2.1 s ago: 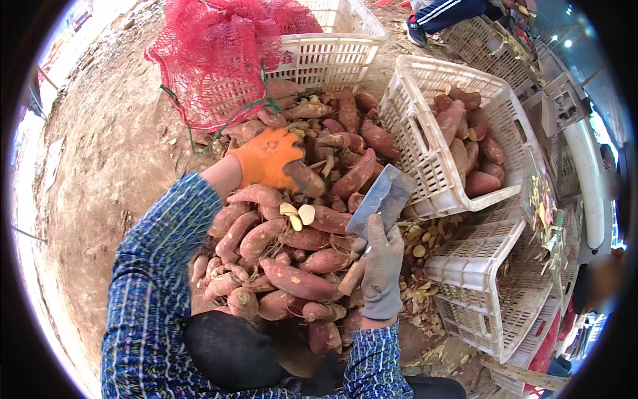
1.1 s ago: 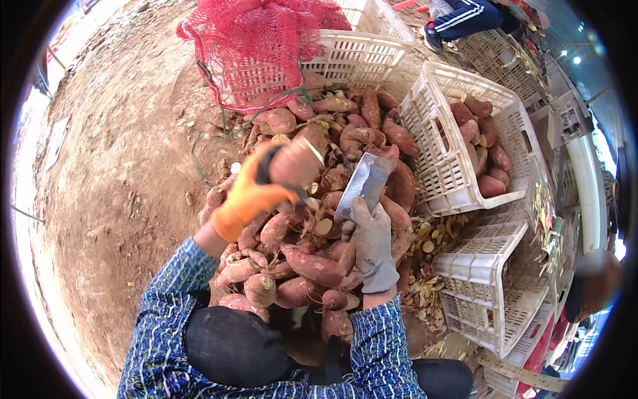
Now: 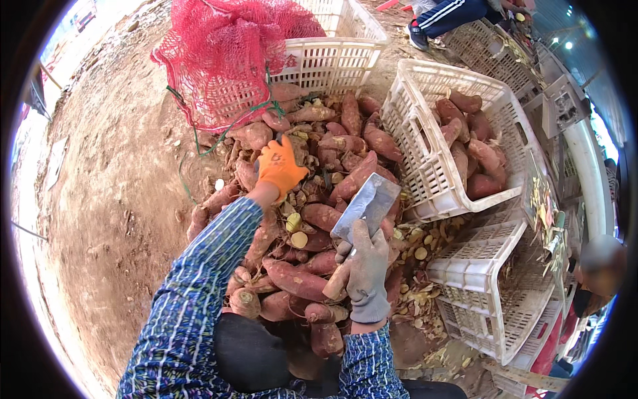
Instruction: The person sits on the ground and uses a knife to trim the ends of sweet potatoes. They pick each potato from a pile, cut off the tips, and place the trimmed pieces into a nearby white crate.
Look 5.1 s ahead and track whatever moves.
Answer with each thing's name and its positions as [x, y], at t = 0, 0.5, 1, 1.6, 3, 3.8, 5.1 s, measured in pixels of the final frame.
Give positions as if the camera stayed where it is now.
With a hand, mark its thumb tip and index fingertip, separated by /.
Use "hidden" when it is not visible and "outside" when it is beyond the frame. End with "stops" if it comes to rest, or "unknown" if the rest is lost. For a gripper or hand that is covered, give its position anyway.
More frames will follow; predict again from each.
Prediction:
cleaver with wooden handle: [366, 208] [340, 198] [310, 184] [341, 176] [433, 184] [340, 175] [418, 188]
large dusty sweet potato: [294, 150] [286, 175] [295, 204] [338, 245] [473, 67] [484, 133] [484, 133]
tapered reddish sweet potato: [354, 178] [354, 178] [354, 178] [354, 178] [354, 178] [316, 186] [479, 184]
slender pink sweet potato: hidden hidden hidden hidden [325, 214] hidden [346, 157]
left hand: [305, 172]/[281, 138] [276, 209]/[269, 141] [288, 236]/[279, 172] [306, 276]/[330, 222] [448, 97]/[451, 81] [308, 205]/[303, 168] [355, 174]/[350, 153]
right hand: [362, 221]/[352, 227] [333, 219]/[327, 227] [330, 207]/[334, 192] [344, 212]/[334, 200] [437, 194]/[425, 202] [345, 201]/[355, 195] [401, 212]/[396, 214]

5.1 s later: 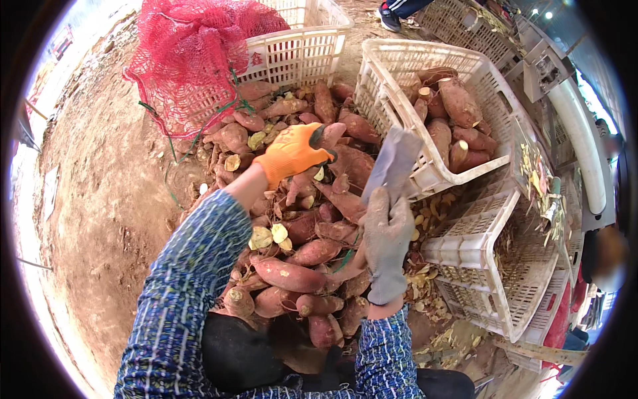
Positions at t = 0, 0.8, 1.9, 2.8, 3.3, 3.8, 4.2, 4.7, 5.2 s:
cleaver with wooden handle: [392, 167] [305, 197] [320, 164] [312, 191] [487, 200] [378, 171] [331, 190] [327, 171] [324, 192]
slender pink sweet potato: [319, 145] [289, 138] [457, 139] stops
oblong pink sweet potato: [346, 203] [346, 203] [309, 160] [270, 141] [431, 115] stops
long thick pink sweet potato: hidden hidden hidden [364, 238] [366, 243] [330, 156] [283, 185] [287, 183] [275, 153]
left hand: [328, 160]/[321, 140] [266, 107]/[268, 108] [313, 185]/[305, 152] [233, 128]/[246, 121] [382, 244]/[389, 217] [321, 178]/[328, 137] [285, 222]/[282, 150] [287, 209]/[278, 146] [248, 151]/[247, 130]
right hand: [377, 193]/[373, 196] [308, 211]/[308, 220] [335, 192]/[342, 179] [306, 200]/[304, 209] [482, 206]/[467, 207] [365, 198]/[359, 201] [324, 201]/[330, 192] [328, 192]/[335, 189] [319, 203]/[316, 210]

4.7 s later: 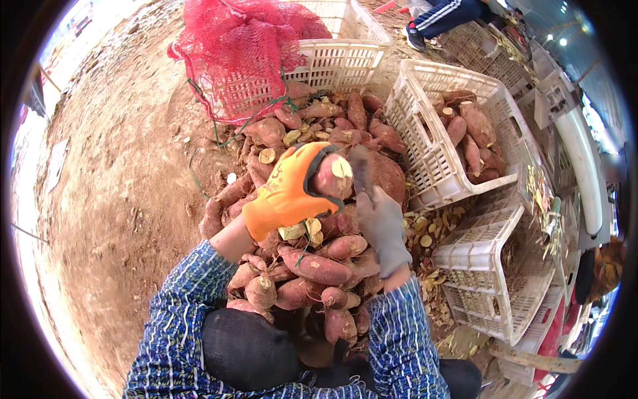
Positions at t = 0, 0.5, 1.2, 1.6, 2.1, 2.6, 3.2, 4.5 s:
cleaver with wooden handle: [362, 172] [358, 190] [459, 188] [472, 192] [477, 193] [405, 153] [383, 175] [413, 191]
long thick pink sweet potato: [333, 176] [323, 148] [470, 151] [470, 151] [470, 151] [470, 151] [470, 151] hidden
large tapered pink sweet potato: hidden hidden hidden hidden [367, 227] [327, 204] [355, 219] [488, 165]
left hand: [331, 199]/[332, 141] [303, 141]/[299, 123] [360, 229]/[359, 201] [356, 230]/[349, 207] [373, 251]/[361, 229] [351, 193]/[339, 182] [339, 224]/[325, 149] [359, 204]/[353, 183]
right hand: [362, 190]/[366, 189] [353, 199]/[348, 206] [452, 199]/[441, 199] [466, 202]/[453, 201] [468, 204]/[457, 205] [397, 192]/[402, 173] [372, 195]/[355, 184] [407, 202]/[400, 205]

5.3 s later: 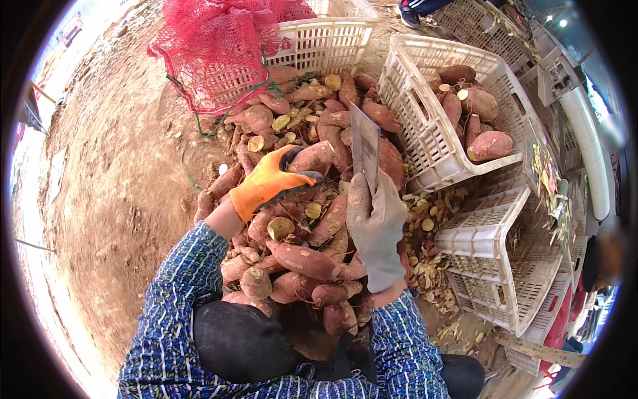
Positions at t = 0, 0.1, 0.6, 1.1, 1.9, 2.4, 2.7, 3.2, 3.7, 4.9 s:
cleaver with wooden handle: [364, 147] [329, 159] [347, 162] [375, 146] [423, 160] [463, 168] [438, 164] [368, 197] [381, 153] [415, 167]
plump sweet potato: [311, 160] [307, 161] [312, 147] [296, 187] [348, 126] [454, 111] stops
narrow reddish sweet potato: [330, 219] [330, 219] [330, 219] [330, 219] [330, 219] [338, 215] [357, 195] [349, 190] [330, 189] [475, 136]
left hand: [309, 182]/[307, 151] [306, 186]/[298, 150] [299, 162]/[301, 127] [293, 223]/[294, 163] [346, 142]/[344, 112] [341, 236]/[352, 201] [358, 210]/[356, 186] [338, 218]/[349, 164] [314, 214]/[321, 169] [328, 274]/[328, 245]
right hand: [355, 180]/[357, 167] [338, 182]/[339, 168] [347, 182]/[335, 183] [357, 179]/[357, 175] [415, 173]/[405, 181] [454, 179]/[443, 182] [426, 182]/[419, 188] [364, 205]/[367, 204] [370, 171]/[360, 172] [411, 179]/[402, 186]

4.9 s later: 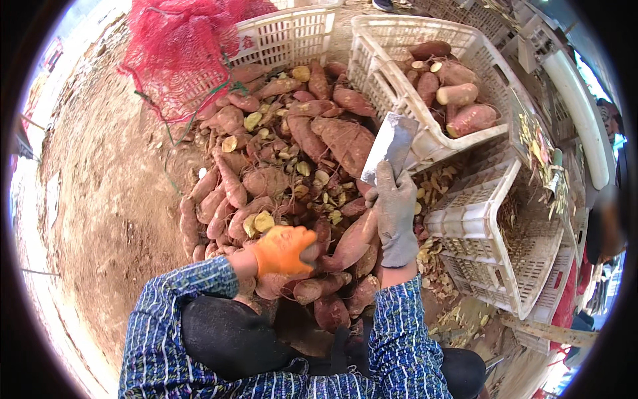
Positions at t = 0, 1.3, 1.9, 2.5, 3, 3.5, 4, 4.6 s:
cleaver with wooden handle: [389, 149] [296, 204] [462, 75] [386, 194] [389, 196] [387, 194] [424, 213] [408, 216]
smooth oblong pink sweet potato: [296, 250] [260, 159] [364, 113] [448, 86] stops
curved pink sweet potato: [351, 242] [351, 242] [348, 252] [379, 222] [373, 194] [360, 222] hidden hidden
long dusty sweet potato: hidden hidden [378, 253] [378, 253] [378, 253] [378, 253] [378, 253] [375, 239]
left hand: [312, 267]/[311, 238] [213, 127]/[229, 126] [374, 236]/[356, 204] [377, 249]/[375, 211] [371, 214]/[354, 189] [361, 235]/[351, 215] [401, 217]/[391, 199] [384, 228]/[378, 212]
right hand: [385, 162]/[377, 170] [293, 206]/[296, 212] [453, 89]/[440, 97] [397, 215]/[400, 210] [382, 211]/[373, 219] [387, 219]/[385, 216] [422, 225]/[415, 227] [410, 240]/[410, 235]

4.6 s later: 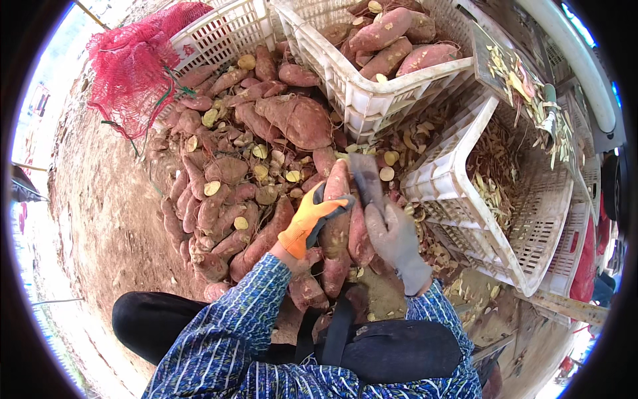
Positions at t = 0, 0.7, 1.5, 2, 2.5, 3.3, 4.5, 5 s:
cleaver with wooden handle: [366, 182] [387, 178] [394, 192] [382, 203] [382, 190] [363, 184] [396, 190] [394, 181]
long dusty sweet potato: [336, 211] [341, 224] [453, 31] [442, 33] [442, 33] [442, 33] hidden hidden
red oval sweet potato: [361, 237] [361, 237] [361, 237] [360, 221] [355, 212] [331, 203] [433, 31] [433, 31]
slim tapered sweet potato: [324, 161] [324, 161] [324, 161] [324, 161] [324, 161] [324, 161] [318, 171] [319, 186]
left hand: [342, 199]/[341, 183] [322, 249]/[342, 203] [403, 135]/[390, 88] [370, 222]/[347, 206] [357, 236]/[346, 187] [335, 234]/[321, 181] [352, 206]/[344, 187] [293, 174]/[298, 168]
right hand: [370, 209]/[374, 203] [386, 191]/[377, 195] [386, 211]/[389, 217] [382, 223]/[381, 227] [381, 211]/[382, 214] [374, 212]/[375, 192] [386, 213]/[394, 208] [387, 204]/[388, 213]

